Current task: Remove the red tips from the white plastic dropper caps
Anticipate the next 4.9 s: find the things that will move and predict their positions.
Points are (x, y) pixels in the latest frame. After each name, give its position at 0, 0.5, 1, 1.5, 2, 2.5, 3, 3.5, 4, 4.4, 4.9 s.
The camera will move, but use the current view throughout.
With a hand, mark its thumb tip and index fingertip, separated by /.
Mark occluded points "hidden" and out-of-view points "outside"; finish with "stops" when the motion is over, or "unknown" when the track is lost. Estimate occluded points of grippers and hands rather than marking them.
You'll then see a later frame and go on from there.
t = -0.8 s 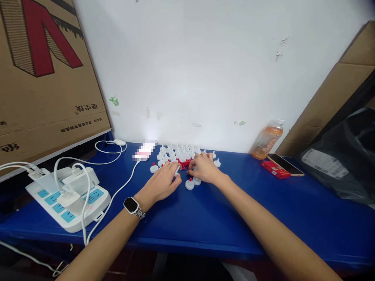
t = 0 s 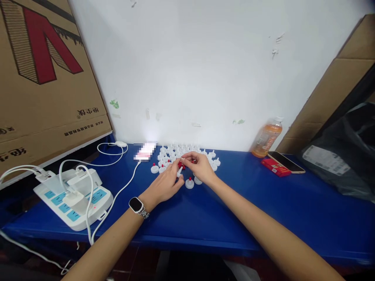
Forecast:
white plastic dropper cap: (179, 172) (177, 171) (178, 170) (187, 169) (190, 171) (190, 171) hidden hidden hidden hidden hidden
white plastic dropper cap: hidden hidden hidden hidden hidden (179, 167) (175, 172) (175, 174) (175, 172) (177, 171) (178, 166)
left hand: (182, 176)/(183, 160) (181, 173)/(180, 154) (183, 175)/(181, 151) (183, 174)/(183, 175) (180, 175)/(184, 175) (186, 172)/(185, 162) (180, 176)/(176, 178) (182, 176)/(179, 178) (181, 175)/(180, 174) (183, 173)/(183, 170) (184, 170)/(180, 155)
right hand: (183, 160)/(182, 159) (179, 162)/(178, 162) (178, 163)/(182, 169) (191, 165)/(191, 166) (199, 167)/(200, 168) (185, 160)/(184, 162) (189, 167)/(189, 168) (184, 168)/(185, 167) (183, 162)/(182, 163) (180, 164)/(180, 165) (181, 158)/(187, 161)

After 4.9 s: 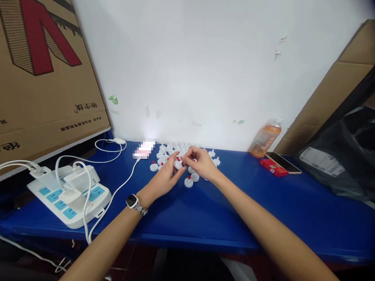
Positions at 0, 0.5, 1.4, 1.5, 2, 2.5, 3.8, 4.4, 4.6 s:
white plastic dropper cap: (178, 164) (186, 174) (186, 174) hidden hidden hidden hidden hidden hidden
white plastic dropper cap: hidden hidden (172, 166) (171, 167) (173, 170) (172, 169) (177, 167) stops
small red tip: (177, 158) (187, 169) hidden hidden hidden hidden hidden hidden hidden
left hand: (184, 168)/(181, 153) (181, 170)/(183, 169) (178, 169)/(175, 171) (177, 170)/(174, 172) (176, 173)/(174, 174) (178, 172)/(174, 175) (181, 169)/(180, 172) (183, 170)/(182, 170) (183, 170)/(183, 170)
right hand: (182, 156)/(188, 159) (191, 167)/(189, 165) (186, 167)/(186, 169) (191, 168)/(191, 169) (181, 169)/(182, 169) (182, 168)/(184, 167) (180, 159)/(184, 162) stops

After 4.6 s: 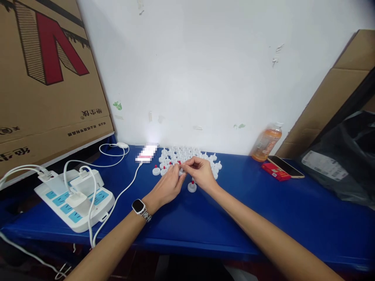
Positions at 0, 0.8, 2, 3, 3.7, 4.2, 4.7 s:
white plastic dropper cap: (182, 172) (197, 167) hidden hidden hidden hidden hidden
white plastic dropper cap: hidden hidden (171, 179) (179, 175) (177, 169) (172, 175) (171, 174)
small red tip: hidden hidden hidden (183, 167) (179, 165) (176, 173) (175, 172)
left hand: (186, 174)/(185, 174) (173, 167)/(173, 167) (176, 183)/(172, 185) (187, 178)/(181, 181) (185, 172)/(183, 170) (175, 178)/(177, 178) (175, 176)/(174, 177)
right hand: (182, 165)/(185, 168) (193, 169)/(192, 168) (183, 179)/(186, 180) (186, 165)/(184, 164) (181, 163)/(183, 168) (182, 168)/(182, 167) (180, 166)/(180, 167)

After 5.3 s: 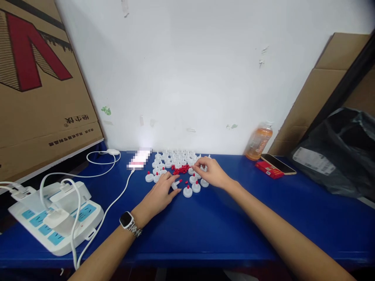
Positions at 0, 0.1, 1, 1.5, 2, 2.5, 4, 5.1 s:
left hand: (181, 188)/(182, 178) (180, 186)/(182, 177) (178, 177)/(179, 170) (177, 179)/(181, 173) (178, 180)/(174, 163) (180, 184)/(178, 165) (190, 172)/(192, 169) (188, 176)/(188, 169)
right hand: (194, 167)/(195, 173) (196, 167)/(197, 173) (176, 171)/(176, 173) (186, 173)/(186, 174) (180, 169)/(180, 170) (176, 172)/(182, 174) (197, 162)/(198, 163) (188, 167)/(186, 169)

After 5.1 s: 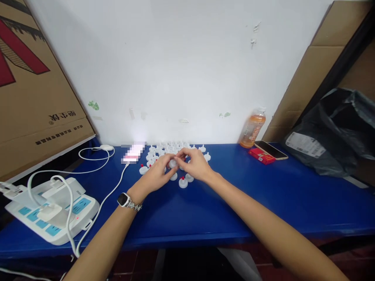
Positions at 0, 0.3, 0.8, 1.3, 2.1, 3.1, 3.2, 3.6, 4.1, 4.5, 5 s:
white plastic dropper cap: (172, 163) (165, 161) (166, 164) (172, 163) (170, 164) (175, 172) stops
white plastic dropper cap: hidden hidden hidden hidden hidden (155, 165) (155, 166) (155, 165) (157, 162) (157, 162) (166, 163)
left hand: (178, 167)/(179, 160) (170, 161)/(169, 164) (172, 165)/(169, 167) (176, 165)/(175, 164) (175, 165)/(168, 146) (162, 162)/(163, 165) (162, 162)/(163, 166) (164, 160)/(163, 152) (162, 161)/(163, 160) (162, 161)/(163, 162) (170, 165)/(169, 166)
right hand: (178, 158)/(176, 160) (179, 179)/(180, 173) (179, 178)/(180, 178) (177, 154)/(176, 155) (171, 156)/(173, 159) (170, 154)/(172, 152) (169, 154)/(172, 155) (165, 152)/(167, 154) (169, 166)/(171, 165) (169, 166)/(171, 167) (171, 158)/(172, 159)

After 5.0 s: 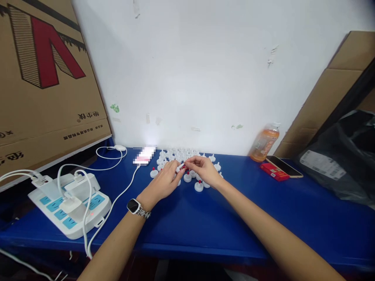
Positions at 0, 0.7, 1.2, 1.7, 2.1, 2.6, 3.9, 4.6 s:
white plastic dropper cap: (179, 168) (182, 169) (179, 165) (171, 173) (171, 173) (172, 174) hidden hidden
white plastic dropper cap: hidden hidden hidden hidden hidden (164, 167) (174, 164) (181, 164)
left hand: (184, 170)/(182, 172) (186, 172)/(184, 174) (184, 169)/(184, 156) (181, 175)/(178, 175) (179, 175)/(177, 177) (173, 165)/(171, 169) (178, 167)/(178, 163) (184, 168)/(184, 151)
right hand: (186, 163)/(186, 165) (185, 162)/(186, 166) (183, 160)/(185, 166) (180, 156)/(181, 156) (178, 162)/(176, 162) (179, 157)/(179, 157) (182, 154)/(184, 155) (183, 159)/(185, 164)

